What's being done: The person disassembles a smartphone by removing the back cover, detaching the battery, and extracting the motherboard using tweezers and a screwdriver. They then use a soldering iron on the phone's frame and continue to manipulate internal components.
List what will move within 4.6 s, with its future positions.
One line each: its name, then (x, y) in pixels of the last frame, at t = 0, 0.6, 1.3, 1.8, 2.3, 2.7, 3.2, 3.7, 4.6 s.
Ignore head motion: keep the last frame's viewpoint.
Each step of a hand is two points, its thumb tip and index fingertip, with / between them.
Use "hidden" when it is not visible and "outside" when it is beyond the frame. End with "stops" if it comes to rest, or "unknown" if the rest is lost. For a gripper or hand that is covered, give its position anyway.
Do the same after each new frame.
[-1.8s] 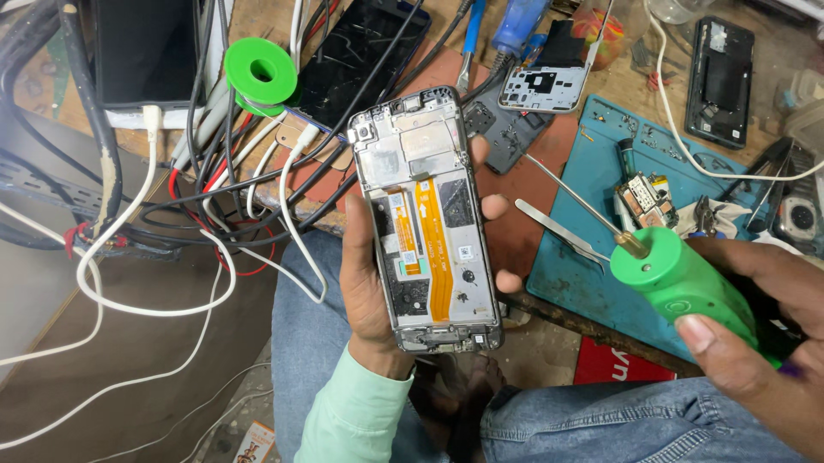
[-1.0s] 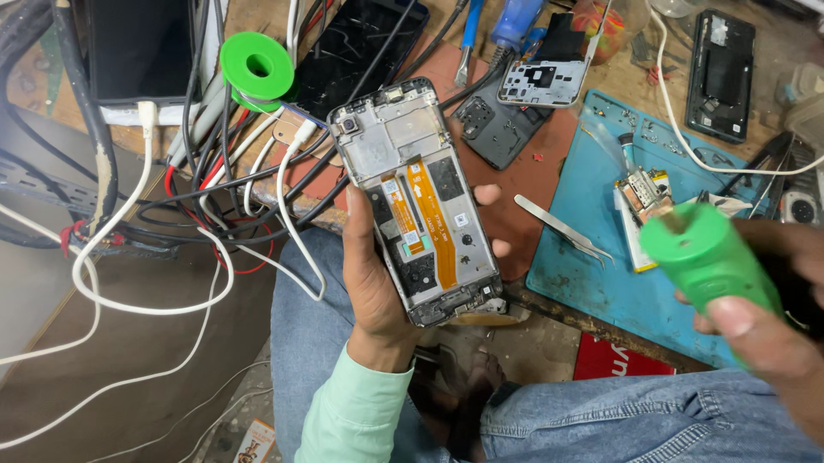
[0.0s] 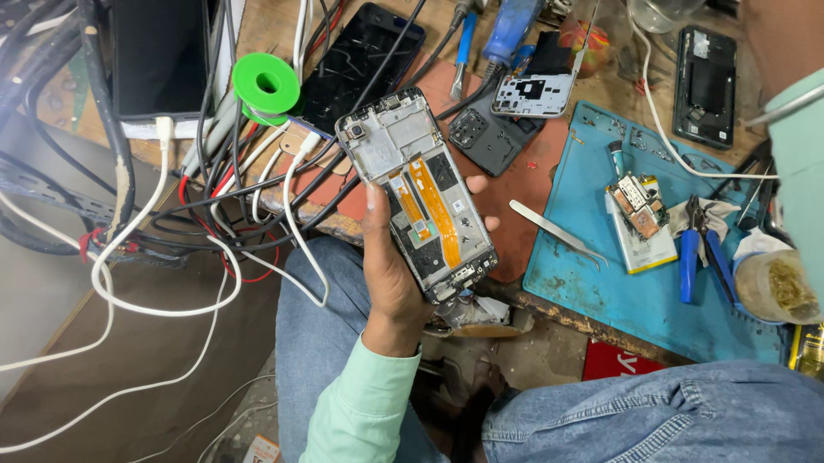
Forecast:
opened smartphone frame with orange flex cable: (417, 195) (423, 194) (407, 197) (433, 210) (437, 187) (552, 115) (537, 121) (570, 111) (538, 123)
blue smartphone with cracked screen: (358, 69) (358, 69) (358, 69) (358, 69) (358, 69) (358, 69) (384, 47) (373, 58) (373, 58)
left hand: (365, 189)/(433, 152) (370, 189)/(439, 153) (352, 193)/(418, 150) (420, 218)/(387, 139) (453, 215)/(345, 138) (386, 130)/(292, 56) (389, 82)/outside (422, 150)/(392, 88) (341, 81)/(322, 38)
right hand: (706, 71)/(744, 37) (688, 61)/(725, 28) (506, 228)/(508, 186) (483, 220)/(463, 204) (482, 251)/(491, 216) (571, 148)/(607, 116) (575, 174)/(603, 139) (598, 150)/(631, 114) (571, 180)/(593, 155)

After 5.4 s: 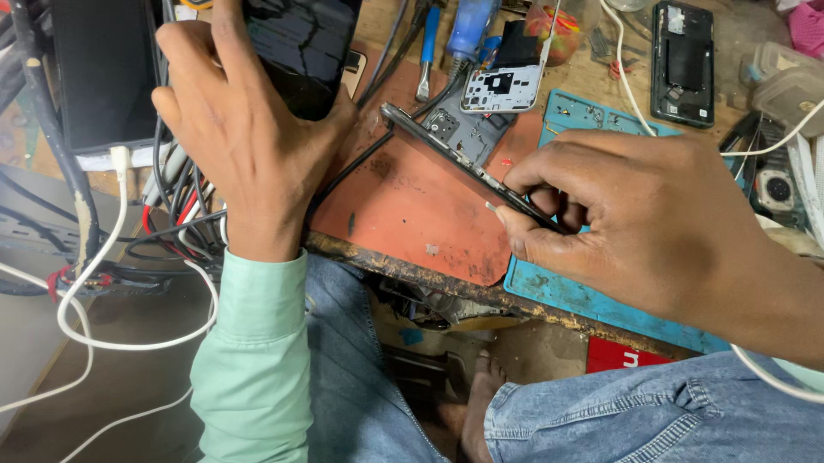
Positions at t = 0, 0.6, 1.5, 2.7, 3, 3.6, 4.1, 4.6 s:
opened smartphone frame with orange flex cable: (474, 170) (477, 158) (477, 160) (471, 166) (445, 201) (427, 224) (460, 271) (457, 289)
blue smartphone with cracked screen: (299, 45) (262, 44) (256, 27) (324, 89) stops
left hand: (334, 96)/outside (302, 99)/(166, 3) (296, 92)/outside (309, 116)/(248, 54) (414, 235)/(375, 151) (332, 219)/(389, 150) (379, 224)/(464, 189) (369, 226)/(452, 183)
right hand: (514, 231)/(531, 191) (511, 220)/(526, 183) (507, 222)/(524, 183) (503, 225)/(520, 190) (483, 268)/(488, 229) (478, 272)/(491, 194) (519, 215)/(475, 183) (536, 259)/(523, 233)

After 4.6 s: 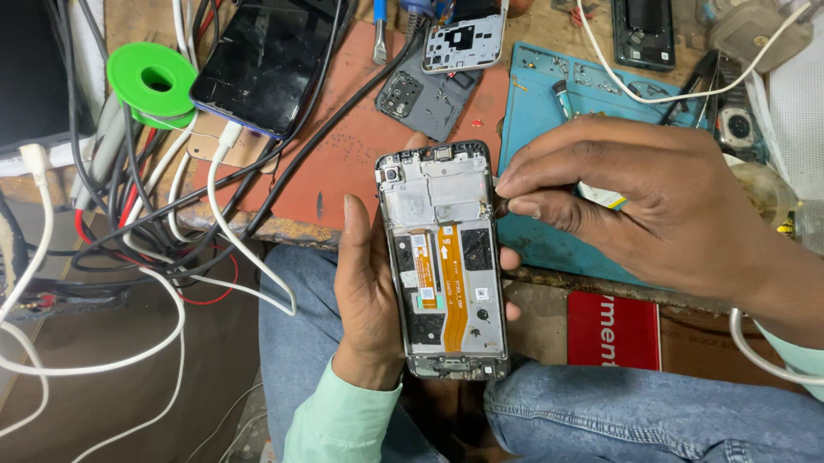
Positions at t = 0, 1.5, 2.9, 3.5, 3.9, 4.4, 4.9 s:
opened smartphone frame with orange flex cable: (443, 260) (403, 218) (446, 205) (441, 203) (445, 202) stops
curved metal tweezers: hidden (613, 123) (475, 189) (454, 183) (449, 196) (439, 199) (456, 197)
left hand: (339, 202)/(424, 145) (329, 230)/(323, 156) (435, 257)/(305, 138) (432, 255)/(298, 141) (433, 255)/(305, 141) (432, 250)/(319, 140) (432, 251)/(319, 139)
right hand: (526, 217)/(509, 189) (568, 142)/(563, 110) (469, 201)/(470, 169) (454, 193)/(456, 166) (446, 206)/(454, 182) (437, 214)/(445, 194) (442, 203)/(449, 177)

